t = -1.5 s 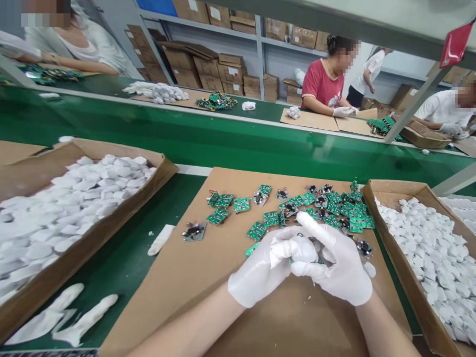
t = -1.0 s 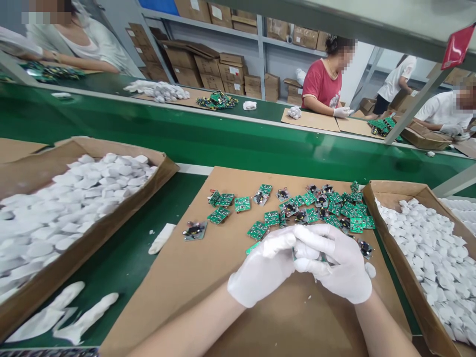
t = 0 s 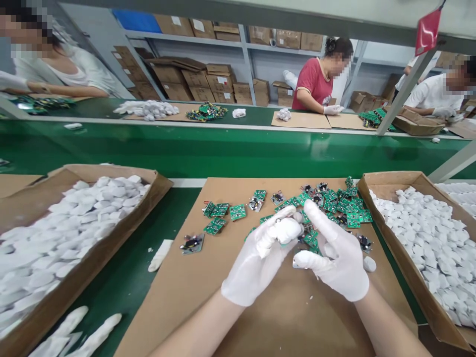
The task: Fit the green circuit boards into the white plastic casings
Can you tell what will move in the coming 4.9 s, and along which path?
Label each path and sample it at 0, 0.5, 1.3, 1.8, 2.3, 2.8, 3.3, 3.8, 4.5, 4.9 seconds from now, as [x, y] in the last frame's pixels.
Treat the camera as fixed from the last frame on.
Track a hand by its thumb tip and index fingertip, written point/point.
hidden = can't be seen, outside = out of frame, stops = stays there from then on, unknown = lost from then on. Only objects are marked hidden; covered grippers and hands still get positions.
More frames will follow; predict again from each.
circuit board with white casing: [288, 231] [290, 228] [301, 213] [312, 175] stops
green circuit board: hidden hidden hidden [279, 221] [289, 218] [285, 215] [284, 224] [285, 228] [287, 250] [283, 259]
left hand: [282, 227]/[289, 221] [287, 223]/[288, 204] [276, 205]/[290, 222] [280, 221]/[288, 212] [280, 244]/[288, 228] [276, 240]/[287, 232] [298, 226]/[295, 214] [292, 218]/[292, 213] [292, 241]/[298, 253] [295, 246]/[298, 252]
right hand: [290, 259]/[303, 203] [294, 247]/[298, 203] [293, 217]/[297, 192] [312, 161]/[313, 163] [325, 189]/[319, 178] [329, 189]/[316, 199] [323, 207]/[311, 191] [311, 209]/[301, 197] [289, 223]/[292, 203] [291, 223]/[298, 200]

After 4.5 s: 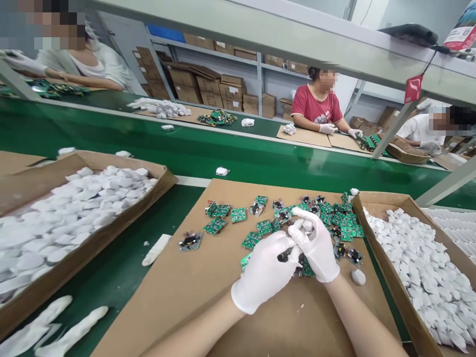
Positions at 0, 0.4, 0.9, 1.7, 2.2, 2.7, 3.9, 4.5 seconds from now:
green circuit board: [285, 255] [282, 262] [288, 273] [287, 230] [291, 224] [295, 225] [290, 226] [294, 232]
white plastic casing: [306, 227] [313, 228] hidden hidden hidden hidden hidden [322, 238]
left hand: [291, 246]/[295, 258] [294, 249]/[296, 256] [298, 260]/[312, 261] [283, 222]/[290, 213] [286, 224]/[287, 202] [292, 225]/[296, 208] [294, 226]/[295, 214] [302, 237]/[300, 221]
right hand: [290, 228]/[293, 211] [291, 229]/[299, 209] [294, 234]/[295, 216] [308, 218]/[295, 212] [318, 212]/[302, 221] [310, 215]/[300, 225] [300, 236]/[299, 227] [299, 232]/[302, 234]

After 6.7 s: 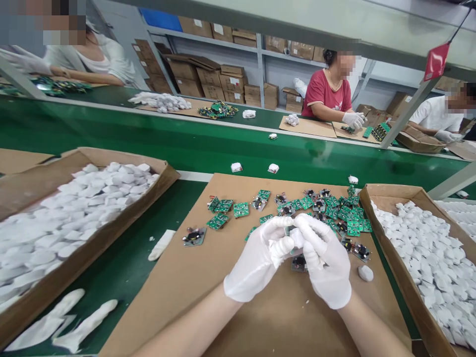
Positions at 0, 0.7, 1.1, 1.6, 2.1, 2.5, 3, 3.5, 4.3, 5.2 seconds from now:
green circuit board: [292, 236] [292, 240] [294, 243] [295, 245] [293, 254] [289, 253] hidden hidden [299, 231] [292, 235]
white plastic casing: [297, 238] [296, 236] [295, 238] [299, 240] [295, 246] [294, 246] [288, 250] [290, 241] [291, 229] [294, 230]
left hand: [297, 238]/[295, 228] [300, 230]/[298, 228] [303, 235]/[297, 236] [302, 237]/[298, 244] [297, 235]/[290, 249] [287, 233]/[295, 247] [294, 236]/[291, 247] [298, 246]/[302, 255] [288, 222]/[297, 212] [297, 222]/[289, 244]
right hand: [306, 245]/[298, 221] [310, 247]/[313, 209] [288, 260]/[295, 215] [299, 251]/[309, 209] [296, 255]/[292, 223] [297, 263]/[301, 221] [292, 261]/[294, 224] [296, 264]/[296, 223] [331, 219]/[325, 193] [302, 248]/[294, 234]

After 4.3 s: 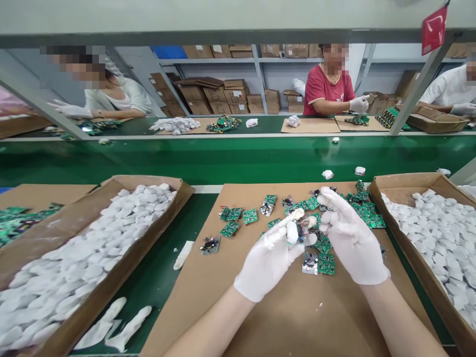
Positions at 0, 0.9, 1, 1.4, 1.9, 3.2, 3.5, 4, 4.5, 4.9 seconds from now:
green circuit board: [300, 234] [291, 239] [288, 239] [294, 240] [301, 241] [303, 248] [301, 247] [299, 245] stops
white plastic casing: [292, 232] [293, 234] [290, 234] [285, 231] [292, 238] [294, 247] stops
white plastic casing: hidden hidden hidden hidden [301, 238] [301, 247] [299, 253] [300, 250] [300, 247] [302, 243]
left hand: [288, 226]/[298, 214] [295, 226]/[291, 248] [292, 226]/[289, 247] [286, 227]/[289, 241] [285, 224]/[304, 231] [301, 229]/[301, 256] [306, 234]/[300, 253] [303, 239]/[300, 260] [312, 245]/[299, 260] [289, 230]/[297, 258]
right hand: [332, 219]/[324, 192] [301, 253]/[292, 238] [297, 269]/[286, 236] [299, 267]/[292, 225] [302, 243]/[301, 207] [296, 266]/[294, 225] [297, 253]/[285, 227] [301, 255]/[293, 228] [293, 260]/[297, 216] [297, 257]/[296, 218]

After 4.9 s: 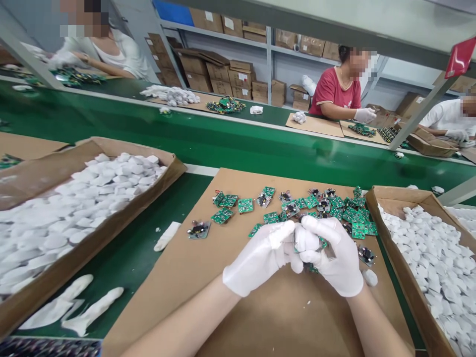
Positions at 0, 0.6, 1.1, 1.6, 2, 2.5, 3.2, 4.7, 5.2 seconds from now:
white plastic casing: [310, 240] [308, 242] [308, 239] [307, 238] [310, 243] [310, 244] [313, 238] [310, 251] [317, 247]
left hand: [299, 225]/[300, 254] [295, 225]/[292, 255] [300, 235]/[308, 214] [299, 236]/[308, 213] [305, 236]/[311, 227] [298, 231]/[297, 257] [298, 229]/[298, 251] [300, 230]/[293, 251] [306, 236]/[303, 254]
right hand: [302, 253]/[309, 214] [300, 259]/[325, 203] [307, 259]/[311, 220] [304, 256]/[307, 224] [303, 258]/[303, 227] [302, 265]/[315, 213] [317, 244]/[311, 208] [304, 253]/[286, 224] [303, 251]/[304, 213]

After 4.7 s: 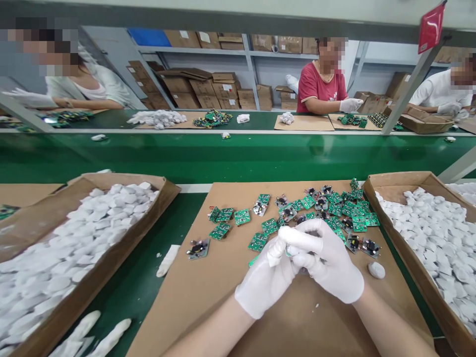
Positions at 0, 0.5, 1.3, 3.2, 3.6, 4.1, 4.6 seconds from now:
green circuit board: hidden [303, 248] [294, 256] hidden hidden hidden hidden
left hand: [289, 237]/[287, 258] [296, 242]/[299, 260] [279, 245]/[306, 222] [223, 207]/[231, 209] [227, 231]/[234, 216] outside/[74, 254] [152, 280]/[180, 228]
right hand: [296, 260]/[276, 233] [295, 258]/[292, 218] [291, 287]/[301, 203] outside outside outside outside

